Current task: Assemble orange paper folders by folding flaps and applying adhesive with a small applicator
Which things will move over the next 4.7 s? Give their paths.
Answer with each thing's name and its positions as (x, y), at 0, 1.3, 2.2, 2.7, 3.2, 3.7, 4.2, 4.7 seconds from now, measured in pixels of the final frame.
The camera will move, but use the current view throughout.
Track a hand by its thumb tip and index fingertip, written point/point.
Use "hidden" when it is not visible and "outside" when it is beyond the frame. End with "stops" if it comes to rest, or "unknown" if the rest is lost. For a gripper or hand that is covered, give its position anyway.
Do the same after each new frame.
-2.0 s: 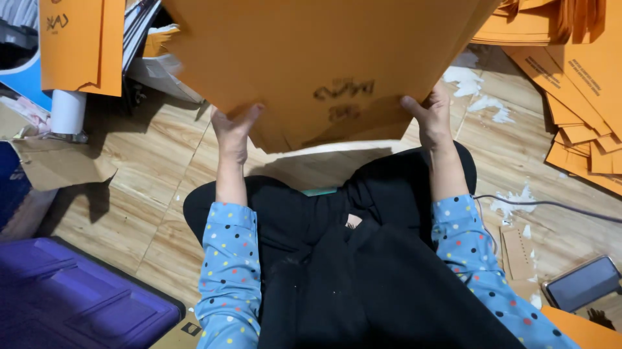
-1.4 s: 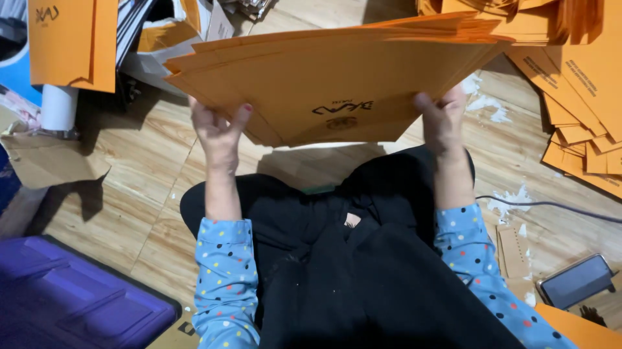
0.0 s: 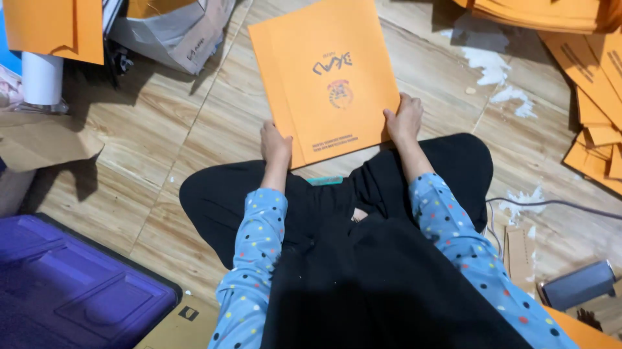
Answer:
stack of orange folder sheets: (326, 80) (324, 66) (322, 84) stops
orange printed folder sheet: hidden hidden (328, 72) (327, 73) (326, 71) (328, 68) (328, 61) (326, 58)
left hand: (291, 137)/(275, 125) (383, 148)/(383, 150) (311, 132)/(311, 123) (313, 145)/(311, 126) (312, 127)/(313, 128) (309, 121)/(311, 125) (315, 122)/(310, 110) (288, 125)/(282, 113)
right hand: (384, 112)/(400, 95) (387, 118)/(403, 100) (341, 131)/(344, 117) (347, 128)/(349, 124) (340, 123)/(341, 123) (337, 117)/(340, 117) (336, 109)/(338, 108) (366, 107)/(371, 97)

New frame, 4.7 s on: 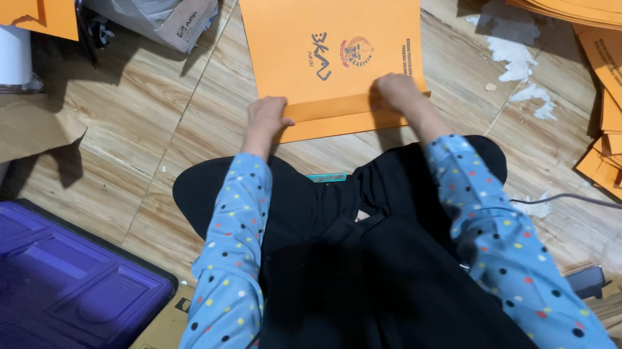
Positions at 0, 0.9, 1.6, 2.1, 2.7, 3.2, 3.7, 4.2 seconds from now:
orange printed folder sheet: (335, 50) (334, 57) (338, 65) (336, 66) (320, 50) (320, 51) (323, 57) (319, 53)
small teal applicator: (327, 177) (327, 177) (327, 177) (313, 173) (302, 117) (412, 56) (284, 137) (283, 171)
left hand: (291, 124)/(284, 110) (273, 128)/(261, 125) (297, 131)/(283, 110) (295, 126)/(287, 122) (292, 122)/(284, 120) (292, 122)/(283, 118) (286, 120)/(283, 121) (296, 121)/(286, 119)
right hand: (375, 107)/(381, 95) (419, 104)/(431, 90) (484, 104)/(491, 103) (320, 174)/(319, 165) (313, 124)/(309, 119) (414, 67)/(419, 59) (291, 144)/(288, 137) (284, 177)/(284, 170)

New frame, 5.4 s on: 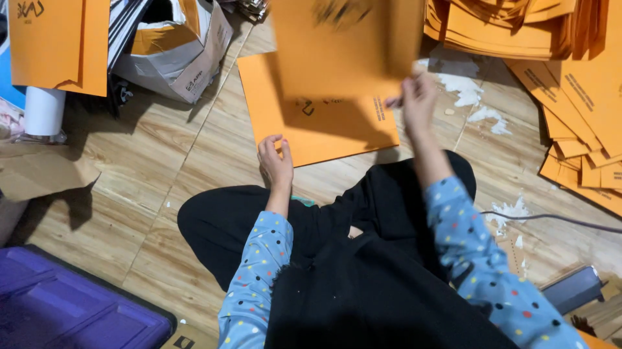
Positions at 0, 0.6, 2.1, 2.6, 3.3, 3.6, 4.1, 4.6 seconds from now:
left hand: (285, 142)/(281, 137) (320, 163)/(312, 137) (316, 164)/(313, 151) (314, 155)/(313, 157) (313, 154)/(309, 148) (314, 153)/(309, 141) (300, 154)/(293, 141) (272, 159)/(259, 146)
right hand: (405, 79)/(405, 77) (425, 56)/(429, 52) (390, 127)/(396, 122) (353, 147)/(359, 136) (334, 145)/(334, 145) (334, 137)/(332, 139) (347, 137)/(343, 135) (389, 136)/(381, 121)

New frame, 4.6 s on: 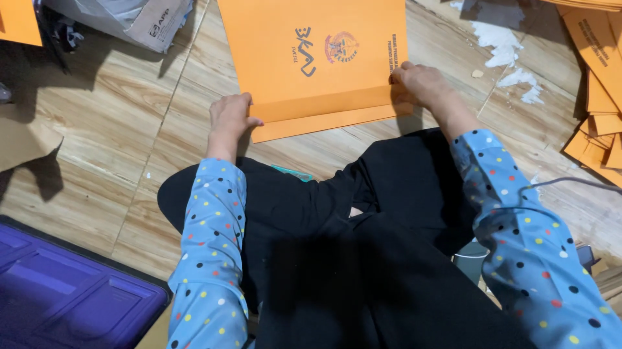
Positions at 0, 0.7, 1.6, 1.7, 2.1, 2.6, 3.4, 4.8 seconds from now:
orange printed folder sheet: (319, 50) (323, 46) (312, 36) (311, 37) (309, 36) (306, 36) (310, 37) outside
small teal applicator: (294, 174) (294, 174) (286, 168) (288, 164) (271, 103) (402, 49) (289, 172) hidden
left hand: (262, 124)/(246, 108) (279, 119)/(272, 118) (271, 113)/(257, 114) (267, 113)/(255, 114) (266, 115)/(254, 117) (265, 114)/(257, 102) (289, 114)/(282, 100) (314, 123)/(305, 105)
right hand: (400, 100)/(393, 80) (318, 178)/(321, 156) (299, 167)/(296, 161) (302, 170)/(300, 159) (292, 120)/(280, 102) (405, 70)/(411, 54) (301, 172)/(301, 160) outside

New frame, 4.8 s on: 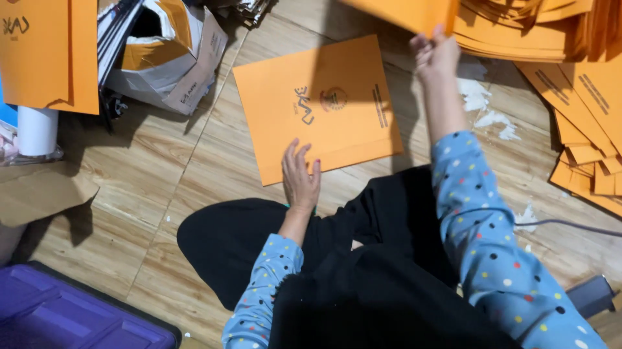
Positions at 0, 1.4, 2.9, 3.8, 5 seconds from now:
small teal applicator: hidden (307, 210) (307, 210) (292, 202) (405, 117)
left hand: (316, 160)/(308, 146) (315, 159)/(316, 163) (266, 168)/(255, 154) (275, 157)/(273, 156) (273, 161)/(270, 154)
right hand: (438, 28)/(440, 30) (337, 155)/(341, 155) (392, 138)/(397, 119) (301, 205)/(299, 196) (402, 130)/(410, 124)

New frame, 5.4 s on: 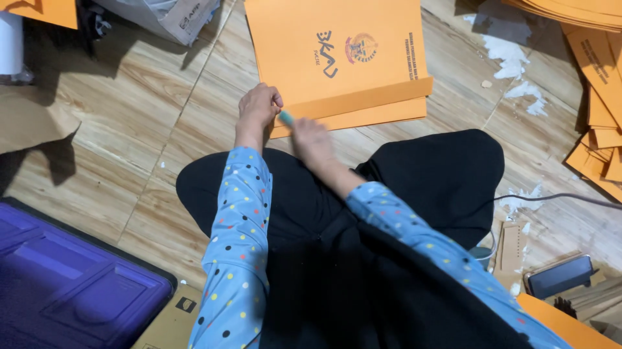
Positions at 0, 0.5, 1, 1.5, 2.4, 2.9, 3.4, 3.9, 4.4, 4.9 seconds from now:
orange printed folder sheet: (338, 53) (339, 49) (324, 46) (358, 3) hidden hidden hidden hidden hidden hidden
orange printed folder sheet: hidden hidden (407, 58) (407, 58) (407, 58) (342, 60) (341, 61) (338, 50) stops
small teal applicator: (287, 119) (288, 159) hidden hidden hidden (310, 173) stops
left hand: (279, 109)/(279, 107) (302, 115)/(295, 101) (364, 110)/(357, 112) (339, 120)/(329, 97) (336, 136)/(334, 108) (332, 123)/(334, 112) (325, 113)/(325, 118) (325, 112)/(321, 95) (277, 119)/(266, 103) (276, 121)/(266, 94)
right hand: (299, 133)/(298, 127) (295, 166)/(295, 157) (359, 147)/(371, 124) (414, 78)/(433, 59) (474, 5)/(473, 3) (362, 129)/(364, 112) (353, 113)/(357, 113) (354, 101)/(355, 93) (403, 97)/(406, 85) (419, 101)/(428, 82)

